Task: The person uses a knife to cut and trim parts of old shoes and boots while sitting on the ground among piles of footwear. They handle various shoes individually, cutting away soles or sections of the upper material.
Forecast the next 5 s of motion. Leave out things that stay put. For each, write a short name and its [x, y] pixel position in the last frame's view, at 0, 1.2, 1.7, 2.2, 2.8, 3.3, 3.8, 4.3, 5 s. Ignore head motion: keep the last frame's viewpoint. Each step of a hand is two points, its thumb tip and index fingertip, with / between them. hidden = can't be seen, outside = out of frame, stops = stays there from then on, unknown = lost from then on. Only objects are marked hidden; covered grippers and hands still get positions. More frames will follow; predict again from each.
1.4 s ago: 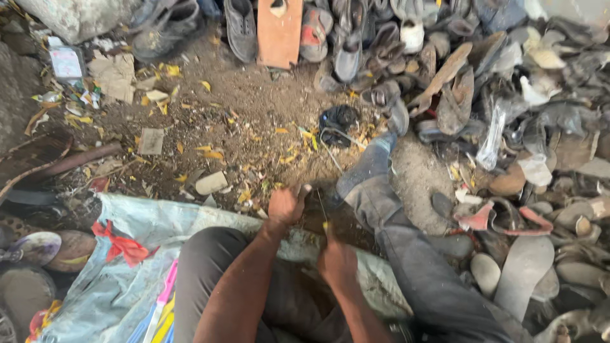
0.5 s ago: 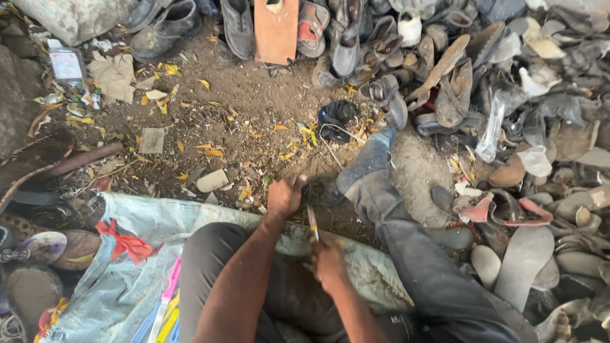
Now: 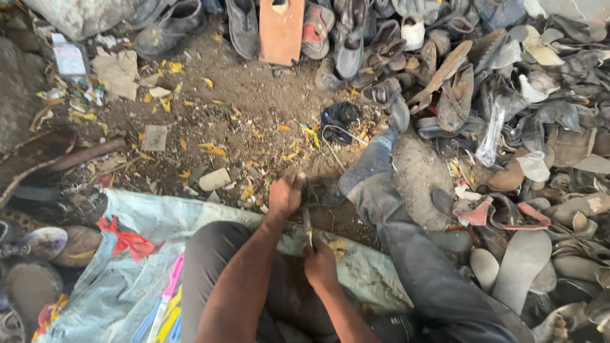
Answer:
yellow-handled knife: [308, 229] [300, 237] [308, 246] [325, 246] [347, 250] [347, 252] [343, 263] [332, 261] [341, 260]
worn gray-brown shoe: [310, 192] [311, 191] [318, 192] [334, 199] [337, 220] [338, 217] [338, 211] [340, 211] [347, 211]
left hand: [304, 177]/[301, 178] [310, 189]/[301, 181] [309, 206]/[317, 195] [335, 209]/[329, 201] [343, 213]/[345, 210] [340, 206]/[340, 208] [333, 197]/[336, 196] [331, 198]/[337, 197] [329, 237]/[334, 234]
right hand: [307, 242]/[307, 238] [301, 256]/[305, 239] [309, 259]/[311, 243] [322, 257]/[327, 245] [343, 256]/[344, 249] [345, 270]/[351, 256] [337, 274]/[345, 261] [319, 277]/[316, 272] [337, 267]/[337, 258]

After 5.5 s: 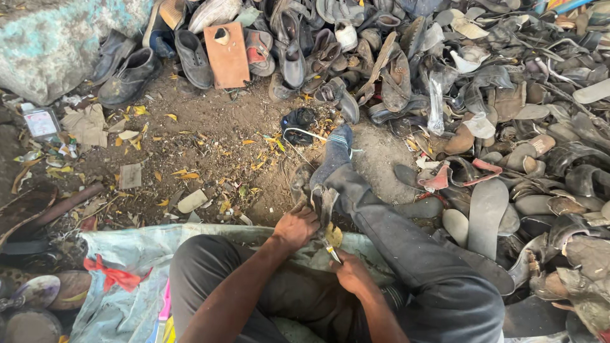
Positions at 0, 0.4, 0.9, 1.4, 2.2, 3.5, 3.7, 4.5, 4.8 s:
yellow-handled knife: [331, 251] [335, 244] [333, 244] [323, 251] [308, 231] [304, 242] [301, 236] [305, 229] [302, 221]
worn gray-brown shoe: [312, 198] [299, 197] [293, 196] [291, 197] [273, 204] [277, 205] [278, 200] [290, 196] [290, 194]
left hand: [314, 231]/[318, 223] [326, 229]/[322, 222] [326, 225]/[323, 220] [327, 220]/[323, 216] [295, 212]/[292, 211] [276, 212]/[275, 212] [282, 212]/[279, 209] [293, 207]/[290, 204] [295, 204]/[291, 204]
right hand: [331, 261]/[329, 249] [333, 250]/[332, 237] [334, 255]/[338, 242] [319, 263]/[323, 257] [307, 243]/[308, 231] [306, 260]/[307, 248] [304, 251]/[304, 239] [307, 244]/[308, 231] [302, 236]/[304, 232]

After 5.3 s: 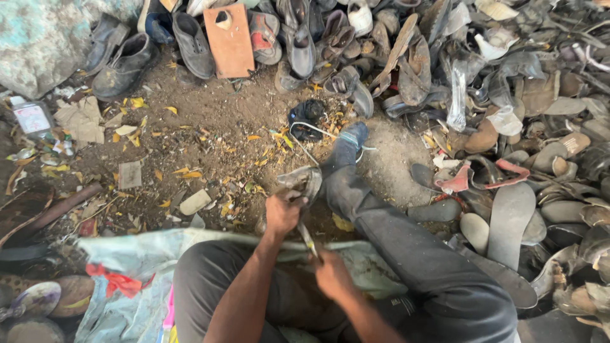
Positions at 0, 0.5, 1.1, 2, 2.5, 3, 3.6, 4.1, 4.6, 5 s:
yellow-handled knife: [309, 241] [309, 246] [318, 232] [322, 229] [315, 229] [311, 241] [308, 265] [315, 272] [310, 278] [339, 306]
worn gray-brown shoe: [301, 189] [308, 189] [313, 194] [314, 193] [310, 195] [313, 195] [311, 197] [312, 199] [314, 199] [316, 211]
left hand: [307, 199]/[304, 193] [314, 198]/[312, 192] [301, 213]/[301, 202] [306, 214]/[302, 209] [305, 214]/[302, 212] [306, 213]/[302, 210] [307, 214]/[305, 210] [311, 216]/[309, 215] [315, 215]/[313, 212] [316, 217]/[319, 206]
right hand: [311, 250]/[311, 237] [311, 265]/[311, 252] [317, 245]/[319, 240] [322, 238]/[323, 233] [325, 245]/[317, 224] [313, 263]/[316, 245] [306, 285]/[312, 264] [312, 290]/[315, 273] [306, 289]/[308, 280] [337, 326]/[341, 300]

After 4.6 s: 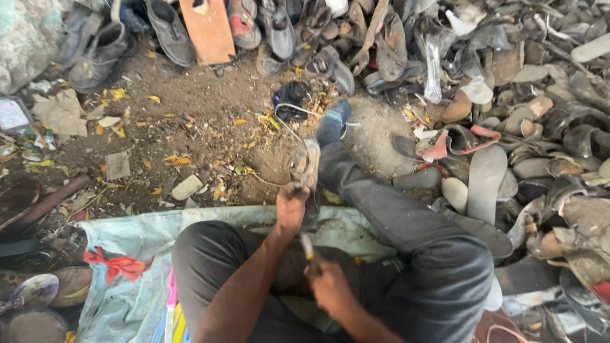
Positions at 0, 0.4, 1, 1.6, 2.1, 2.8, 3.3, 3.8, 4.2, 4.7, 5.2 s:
yellow-handled knife: [308, 249] [337, 271] [320, 253] [313, 259] [304, 207] [301, 212] [316, 222] [332, 233] [345, 242] [342, 226] [341, 228]
worn gray-brown shoe: [306, 176] [309, 187] [304, 191] [286, 202] [282, 192] [290, 201] [304, 217] [305, 235] [293, 188] [313, 182] [311, 181]
left hand: [308, 192]/[306, 189] [309, 192]/[312, 182] [296, 194]/[299, 185] [273, 203]/[279, 204] [286, 215]/[273, 207] [290, 226]/[286, 220] [295, 238]/[290, 237] [294, 264]/[287, 261] [292, 203]/[280, 195] [322, 222]/[307, 198] [302, 200]/[298, 193]
right hand: [306, 258]/[307, 252] [337, 288]/[338, 266] [313, 269]/[323, 246] [308, 279]/[316, 252] [313, 218]/[309, 203] [314, 227]/[316, 225] [326, 240]/[327, 239] [339, 257]/[341, 256] [353, 255]/[351, 236] [351, 239]/[344, 226] [346, 245]/[344, 229]

